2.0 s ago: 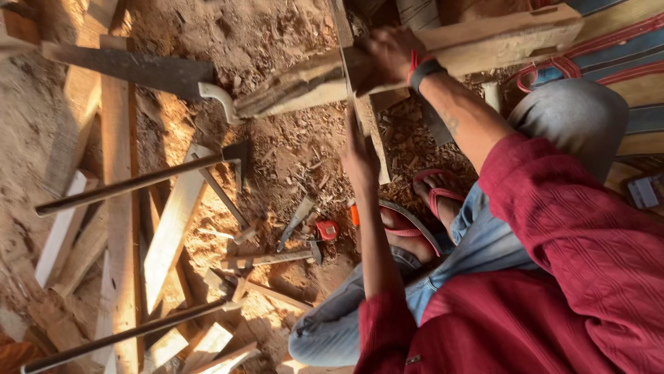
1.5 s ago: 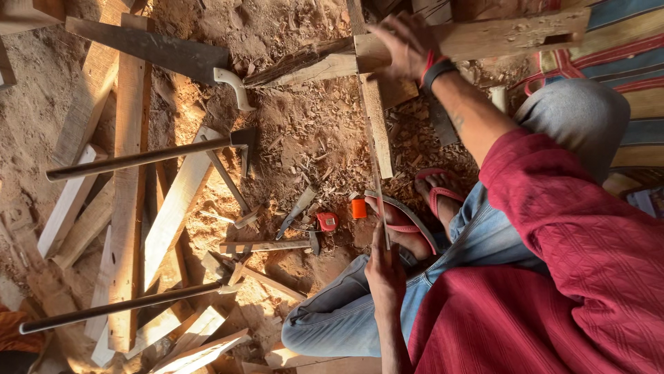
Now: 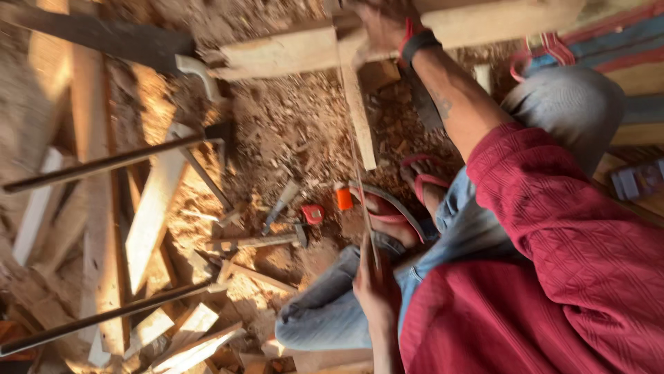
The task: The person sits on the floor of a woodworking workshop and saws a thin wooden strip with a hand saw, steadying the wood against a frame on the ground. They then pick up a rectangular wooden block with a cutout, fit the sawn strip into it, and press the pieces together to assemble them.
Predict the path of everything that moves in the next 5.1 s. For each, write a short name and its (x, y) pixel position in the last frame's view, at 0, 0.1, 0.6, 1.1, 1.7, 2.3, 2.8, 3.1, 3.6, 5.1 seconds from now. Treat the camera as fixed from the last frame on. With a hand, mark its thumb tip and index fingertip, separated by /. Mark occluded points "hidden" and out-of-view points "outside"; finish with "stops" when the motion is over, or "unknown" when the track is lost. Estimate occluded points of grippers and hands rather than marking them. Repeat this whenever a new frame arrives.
hand saw with yellowish handle: (360, 187) (345, 105) (360, 183) (345, 91) (356, 187) (340, 45) (337, 44) (351, 141) (336, 47) (357, 128)
left hand: (380, 249)/(366, 230) (366, 180)/(353, 158) (382, 256)/(365, 235) (363, 157)/(349, 134) (369, 258)/(352, 234) (357, 118)/(342, 93) (354, 118)/(340, 89) (371, 191)/(353, 167) (354, 109)/(340, 85) (379, 210)/(365, 186)
right hand: (351, 72)/outside (351, 74)/outside (353, 71)/(347, 1) (347, 71)/(350, 4) (350, 78)/(341, 3) (352, 78)/(346, 4) (351, 76)/(342, 3) (352, 77)/(343, 0) (346, 74)/(349, 1) (355, 71)/(346, 11)

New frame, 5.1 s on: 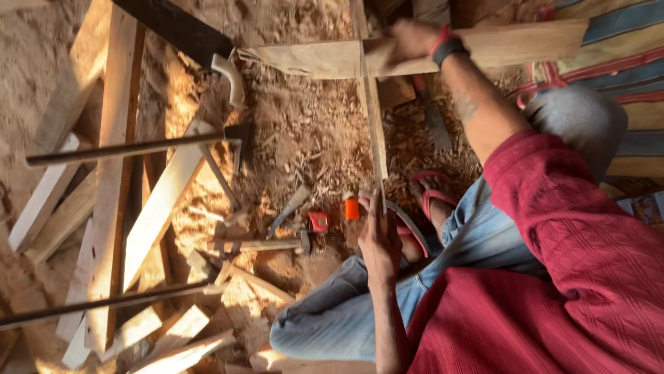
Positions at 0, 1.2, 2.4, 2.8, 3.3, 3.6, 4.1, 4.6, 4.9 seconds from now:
hand saw with yellowish handle: (373, 140) (360, 61) (357, 49) (368, 239) (325, 223) (323, 180) (320, 164) stops
thick wooden block with mortise slots: (475, 47) (478, 54) (478, 55) (471, 47) (467, 53) (464, 53) (468, 53) (458, 50) (458, 48)
jagged wooden offcut: hidden hidden hidden (289, 117) (289, 117) (289, 117) (289, 117) (275, 111) (274, 109)
left hand: (388, 221)/(376, 196) (374, 134)/(365, 103) (370, 115)/(356, 88) (384, 282)/(368, 260) (349, 260)/(323, 250) (362, 231)/(349, 215) (356, 209)/(337, 195) (326, 100)/(277, 112) (309, 98)/(272, 116)
right hand: (374, 91)/(369, 38) (377, 89)/(366, 38) (373, 92)/(363, 33) (370, 90)/(368, 30) (367, 88)/(360, 31) (374, 77)/(369, 23) (385, 80)/(366, 22) (372, 82)/(368, 21) (381, 77)/(369, 18)

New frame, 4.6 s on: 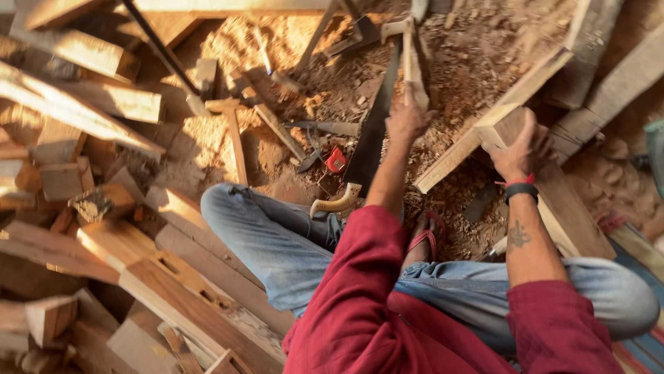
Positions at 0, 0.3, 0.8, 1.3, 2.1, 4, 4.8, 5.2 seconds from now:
thick wooden block with mortise slots: (550, 187) (549, 186) (543, 167) (531, 172) (543, 201) (483, 164) (504, 170) (509, 175)
jagged wooden offcut: (414, 68) (414, 66) (325, 132) hidden hidden hidden hidden hidden
left hand: (445, 107)/(406, 70) (439, 92)/(398, 67) (308, 155)/(314, 146) (220, 201)/(215, 191) (466, 136)/(462, 107) (420, 200)/(410, 178) (439, 241)/(419, 191) (431, 248)/(417, 188)
right hand: (476, 136)/(530, 100) (482, 140)/(533, 100) (488, 130)/(536, 87) (493, 142)/(537, 97) (447, 146)/(484, 99) unknown

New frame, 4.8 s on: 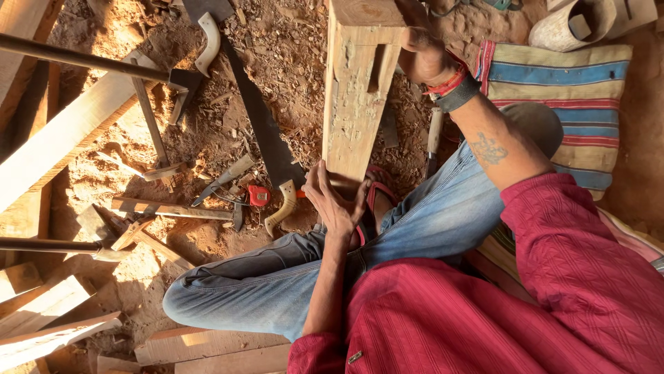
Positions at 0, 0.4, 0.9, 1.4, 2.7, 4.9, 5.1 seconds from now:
thick wooden block with mortise slots: (358, 93) (364, 94) (397, 96) (396, 96) (371, 99) (366, 116) (361, 111)
left hand: (370, 183)/(319, 162) (370, 193)/(322, 159) (386, 204)/(350, 159) (390, 207)/(351, 162) (380, 205)/(347, 164) (370, 193)/(344, 165) (368, 193)/(339, 165)
right hand: (409, 42)/outside (425, 16)/outside outside/(385, 32) outside/(372, 29) outside/(337, 19) unknown

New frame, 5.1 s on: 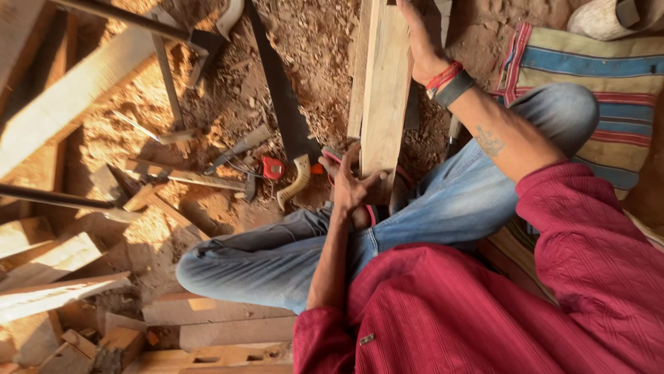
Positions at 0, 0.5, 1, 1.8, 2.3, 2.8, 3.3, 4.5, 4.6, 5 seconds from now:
thick wooden block with mortise slots: (386, 88) (381, 72) (375, 87) hidden hidden hidden hidden hidden hidden hidden
thin wooden plank: (359, 68) (359, 68) (359, 68) (359, 68) (361, 29) (372, 71) (374, 80) (374, 66) (371, 66) (367, 84)
wooden marking gauge: (170, 91) (170, 91) (170, 91) (170, 91) (170, 91) (170, 91) (170, 91) (185, 106) (178, 104) (182, 161)
left hand: (384, 174)/(356, 143) (375, 185)/(332, 145) (354, 183)/(322, 148) unknown

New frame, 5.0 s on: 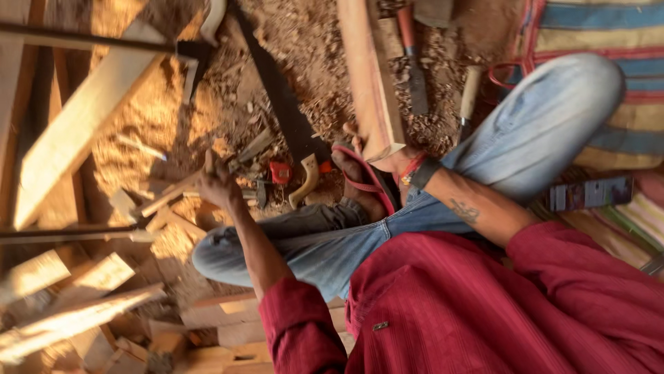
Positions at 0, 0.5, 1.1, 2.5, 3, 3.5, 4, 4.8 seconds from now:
thin wooden plank: (368, 73) (350, 80) (349, 86) (356, 83) (355, 90) (358, 86) (356, 93) (359, 87)
wooden marking gauge: (187, 185) (305, 138) (300, 134) (297, 140) (301, 150) (302, 129) (302, 161) (301, 166)
left hand: (214, 149)/(209, 150) (344, 151)/(327, 137) (355, 131)/(328, 111) (362, 142)/(343, 117) (367, 161)/(340, 135) (364, 135)/(335, 107) (371, 173)/(338, 142) (370, 173)/(345, 149)
right hand: (375, 115)/(356, 120) (363, 112)/(339, 120) (355, 117)/(333, 120) (357, 116)/(338, 114) (355, 123)/(345, 112) (353, 127)/(347, 109) (357, 127)/(346, 115) (359, 125)/(346, 109)

